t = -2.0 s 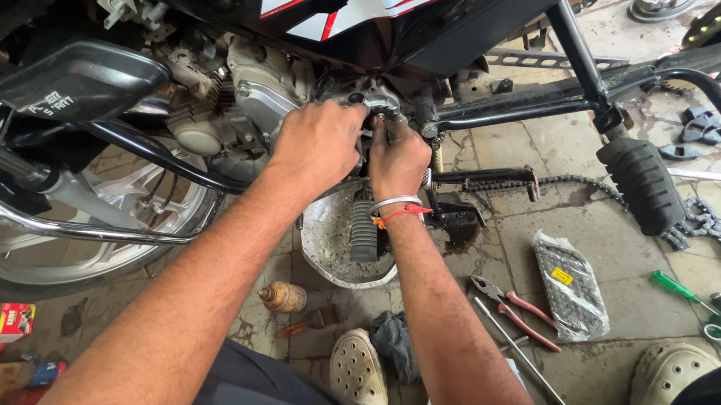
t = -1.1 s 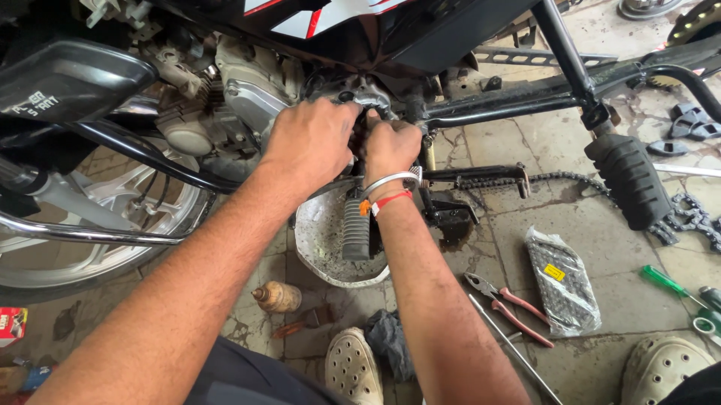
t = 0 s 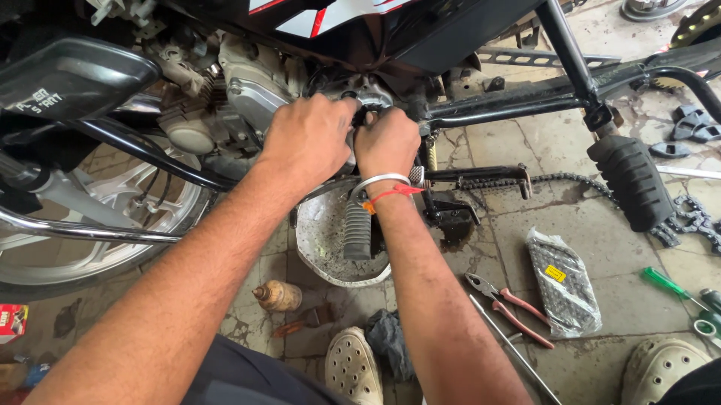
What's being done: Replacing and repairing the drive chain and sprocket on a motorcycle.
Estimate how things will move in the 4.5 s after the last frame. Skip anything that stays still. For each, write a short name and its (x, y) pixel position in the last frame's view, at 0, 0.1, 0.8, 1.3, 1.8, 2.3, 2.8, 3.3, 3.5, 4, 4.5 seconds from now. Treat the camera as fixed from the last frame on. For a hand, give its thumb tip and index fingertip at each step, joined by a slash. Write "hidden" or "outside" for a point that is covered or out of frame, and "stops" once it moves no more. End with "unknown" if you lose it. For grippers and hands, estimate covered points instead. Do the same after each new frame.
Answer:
right hand: (369, 114)/(377, 125) (368, 114)/(376, 125) (376, 109)/(367, 121) (364, 127)/(379, 127) (368, 130)/(380, 128) (370, 125)/(379, 128) (372, 116)/(382, 115) (373, 123)/(379, 113) (374, 121)/(380, 115) (372, 117)/(380, 123) (376, 109)/(387, 124)

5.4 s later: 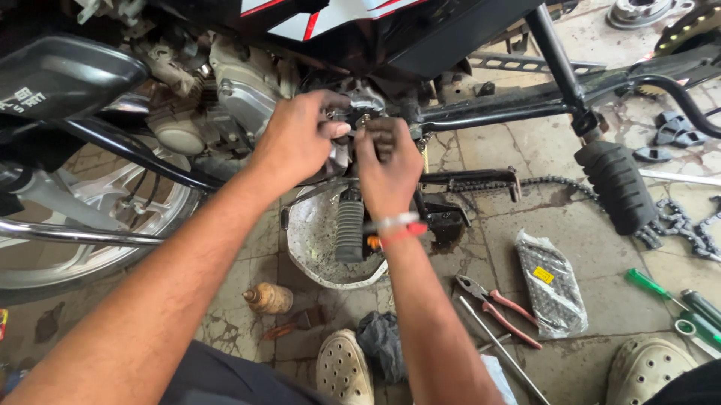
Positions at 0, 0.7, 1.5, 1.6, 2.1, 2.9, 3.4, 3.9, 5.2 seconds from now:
small sprocket bolt: (353, 133) (365, 143) hidden hidden hidden hidden hidden hidden (355, 128)
left hand: (346, 127)/(348, 104) (331, 114)/(328, 126) (323, 118)/(320, 120) (324, 119)/(321, 121) (329, 123)/(324, 124) (330, 125)/(321, 126) (330, 126)/(320, 128) (328, 118)/(318, 132) (328, 119)/(314, 135)
right hand: (360, 131)/(367, 133) (357, 150)/(365, 141) (359, 136)/(364, 131) (357, 137)/(362, 131) (352, 134)/(358, 136) (352, 130)/(354, 141) (355, 129)/(355, 142) (352, 128)/(361, 135) (352, 131)/(359, 132)

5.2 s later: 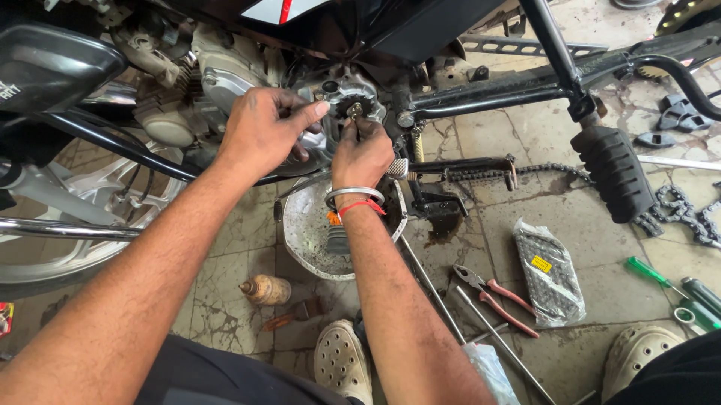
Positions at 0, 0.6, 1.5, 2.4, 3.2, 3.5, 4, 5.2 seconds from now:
T-handle socket wrench: (506, 344) (506, 344) (506, 344) (506, 344) (506, 344) (506, 344) (508, 331) (350, 220)
left hand: (325, 109)/(312, 125) (324, 109)/(313, 121) (326, 111)/(313, 121) (326, 112)/(313, 123) (319, 95)/(306, 123) (320, 91)/(310, 115) (385, 169)/(366, 184) (364, 150)/(362, 162)
right hand: (351, 121)/(359, 122) (349, 122)/(359, 124) (346, 125)/(351, 126) (349, 121)/(354, 125) (348, 119)/(353, 126) (343, 146)/(355, 137) (516, 345)/(540, 330) (396, 276)/(391, 254)

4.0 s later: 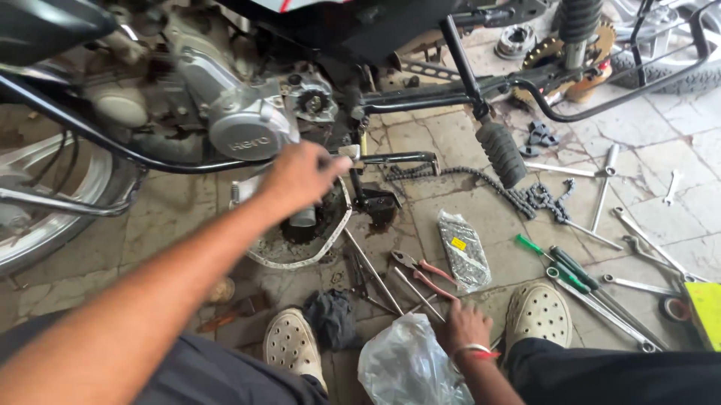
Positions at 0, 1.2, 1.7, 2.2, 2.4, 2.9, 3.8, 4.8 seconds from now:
T-handle socket wrench: (430, 306) (327, 192) (313, 175) (323, 186) (323, 191) (316, 194) stops
left hand: (349, 162)/(329, 176) (326, 150)/(322, 161) (325, 143)/(330, 154) (334, 157)/(338, 176) (333, 154)/(336, 172) (328, 149)/(333, 165) (325, 145)/(332, 162) (321, 141)/(326, 159)
right hand: (437, 319)/(453, 306) (359, 242)/(352, 229) (330, 216)/(336, 202) (343, 252)/(364, 243) (368, 252)/(343, 261) (329, 265)/(358, 251) (330, 263)/(333, 260) (318, 258)/(348, 244)

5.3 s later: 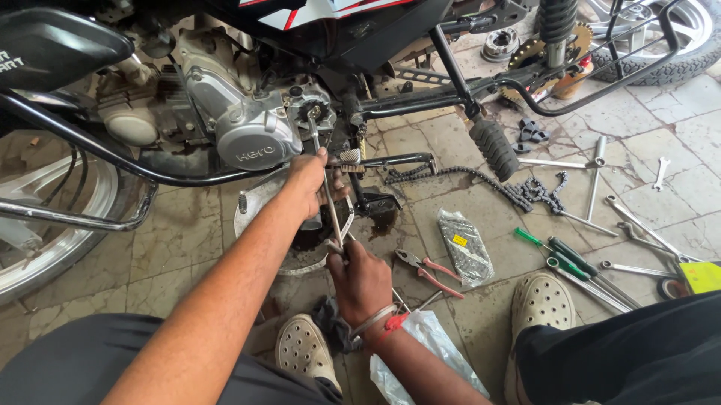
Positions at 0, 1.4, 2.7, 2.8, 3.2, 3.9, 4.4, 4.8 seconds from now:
T-handle socket wrench: (327, 189) (350, 183) (336, 183) (340, 185) (334, 169) (336, 176) (331, 183) (329, 191)
left hand: (325, 148)/(336, 164) (339, 140)/(348, 154) (330, 135)/(339, 145) (332, 134)/(341, 146) (343, 158)/(368, 180) (357, 202)/(362, 222) (345, 198)/(356, 207) (333, 216)/(346, 218)
right hand: (333, 254)/(346, 258) (381, 234)/(376, 237) (357, 247)/(368, 240) (337, 239)/(365, 214) (350, 202)/(345, 206) (352, 219)/(347, 217) (341, 241)/(351, 223) (325, 256)/(343, 219)

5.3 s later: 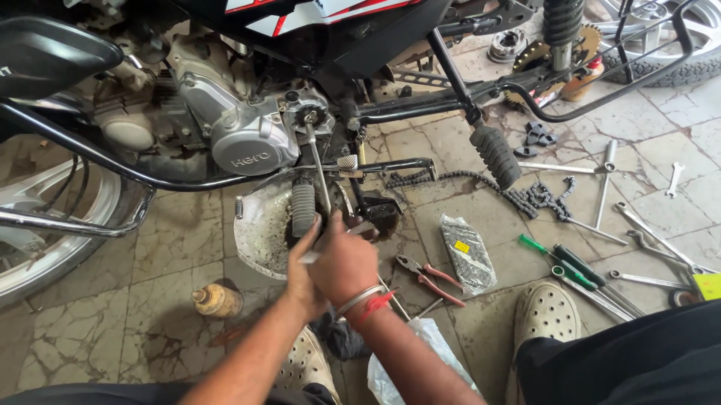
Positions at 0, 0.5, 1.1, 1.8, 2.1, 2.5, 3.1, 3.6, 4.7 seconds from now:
T-handle socket wrench: (322, 186) (319, 186) (375, 248) (519, 262) (511, 247) stops
new chain in plastic packet with yellow label: (467, 255) (467, 255) (467, 255) (467, 255) (470, 246) (463, 251) (439, 252) (438, 251) (417, 264)
left hand: (319, 220)/(355, 229) (329, 222)/(343, 222) (255, 199)/(229, 195) (258, 194)/(247, 182) (311, 207)/(288, 197) (446, 252)/(423, 236) (426, 223)/(430, 229) (422, 220)/(428, 223) (398, 244)/(395, 238)
right hand: (326, 236)/(338, 207) (330, 231)/(322, 230) (378, 287)/(378, 280) (495, 302)/(509, 296) (459, 277)/(494, 257) (454, 277)/(486, 260) (440, 236)/(441, 229) (451, 229)/(452, 229) (498, 260)/(504, 245)

